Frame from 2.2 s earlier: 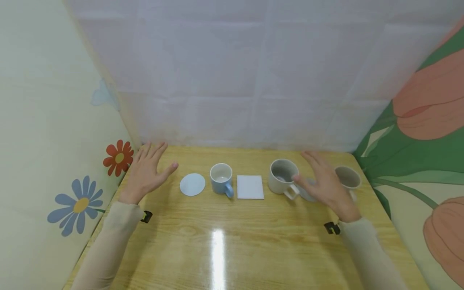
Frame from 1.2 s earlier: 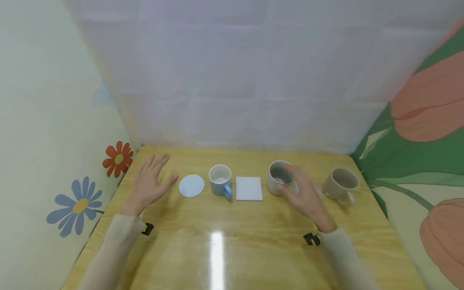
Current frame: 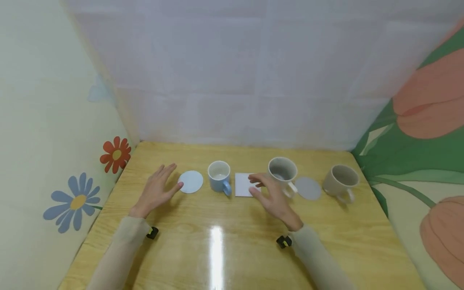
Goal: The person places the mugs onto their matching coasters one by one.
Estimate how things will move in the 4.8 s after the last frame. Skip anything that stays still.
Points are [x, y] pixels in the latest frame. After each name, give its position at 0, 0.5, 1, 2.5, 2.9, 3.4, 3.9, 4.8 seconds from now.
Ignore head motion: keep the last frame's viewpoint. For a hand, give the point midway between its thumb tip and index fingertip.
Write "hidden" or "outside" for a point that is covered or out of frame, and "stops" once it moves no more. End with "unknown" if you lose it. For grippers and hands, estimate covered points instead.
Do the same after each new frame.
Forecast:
small blue mug: [220, 176] [220, 176] [220, 176] [219, 176] [219, 175] [219, 173] [212, 171] [202, 170]
left hand: [181, 176] [182, 178] [185, 180] [185, 184] unknown
right hand: [254, 184] [247, 186] [238, 187] [229, 191] [230, 191] [231, 187] [225, 186] [216, 186]

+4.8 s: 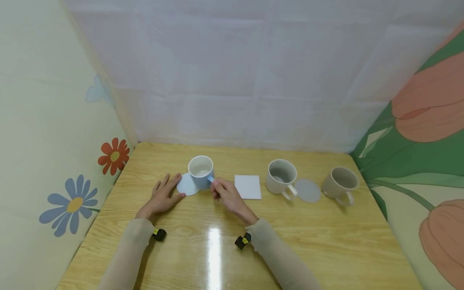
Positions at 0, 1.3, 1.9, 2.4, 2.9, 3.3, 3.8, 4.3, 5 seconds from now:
small blue mug: [201, 172] [194, 171] [193, 171] [191, 171] [189, 172] [188, 173] stops
right hand: [215, 188] [208, 186] [206, 186] [203, 186] [201, 187] [200, 188] [198, 190] stops

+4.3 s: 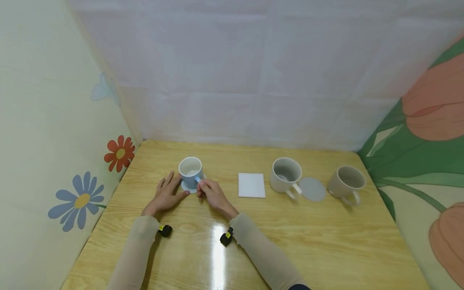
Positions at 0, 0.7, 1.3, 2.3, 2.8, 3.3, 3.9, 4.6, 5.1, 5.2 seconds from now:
right hand: [201, 188] [200, 189] [198, 188] [207, 192] [221, 193] [238, 191] [254, 191] [273, 185] [285, 183] [288, 182]

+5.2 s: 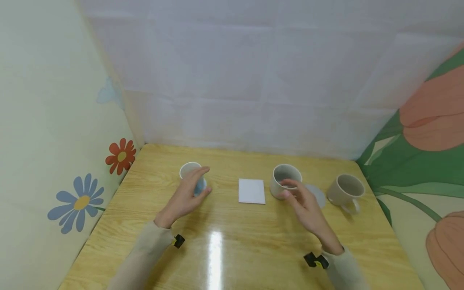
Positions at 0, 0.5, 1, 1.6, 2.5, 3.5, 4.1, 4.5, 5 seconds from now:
left hand: [213, 179] [224, 180] [232, 182] [238, 186] [244, 188] unknown
right hand: [289, 188] [299, 189] [307, 191] [313, 192] [310, 195] [299, 197] stops

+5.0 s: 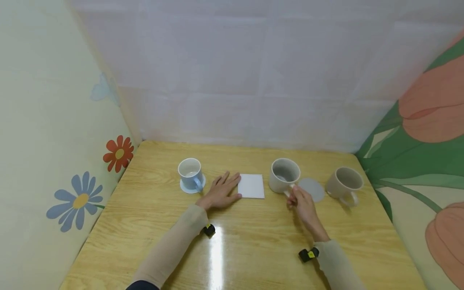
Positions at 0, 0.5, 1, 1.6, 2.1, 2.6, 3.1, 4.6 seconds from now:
large white mug: [284, 175] [285, 175] [285, 174] [284, 174] [282, 173] [279, 172] [276, 172] [267, 173]
right hand: [298, 194] [299, 193] [301, 194] [301, 194] [300, 194] [298, 194] [294, 193] [285, 193]

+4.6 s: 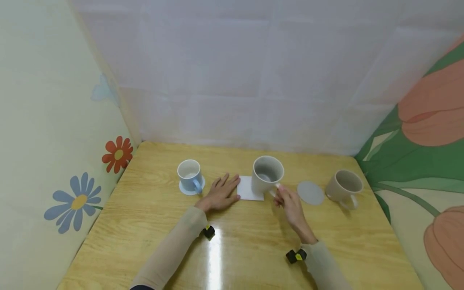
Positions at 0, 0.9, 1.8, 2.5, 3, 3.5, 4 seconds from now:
large white mug: [267, 175] [262, 174] [259, 175] [256, 177] stops
right hand: [285, 195] [280, 193] [276, 194] [273, 195] [271, 196] stops

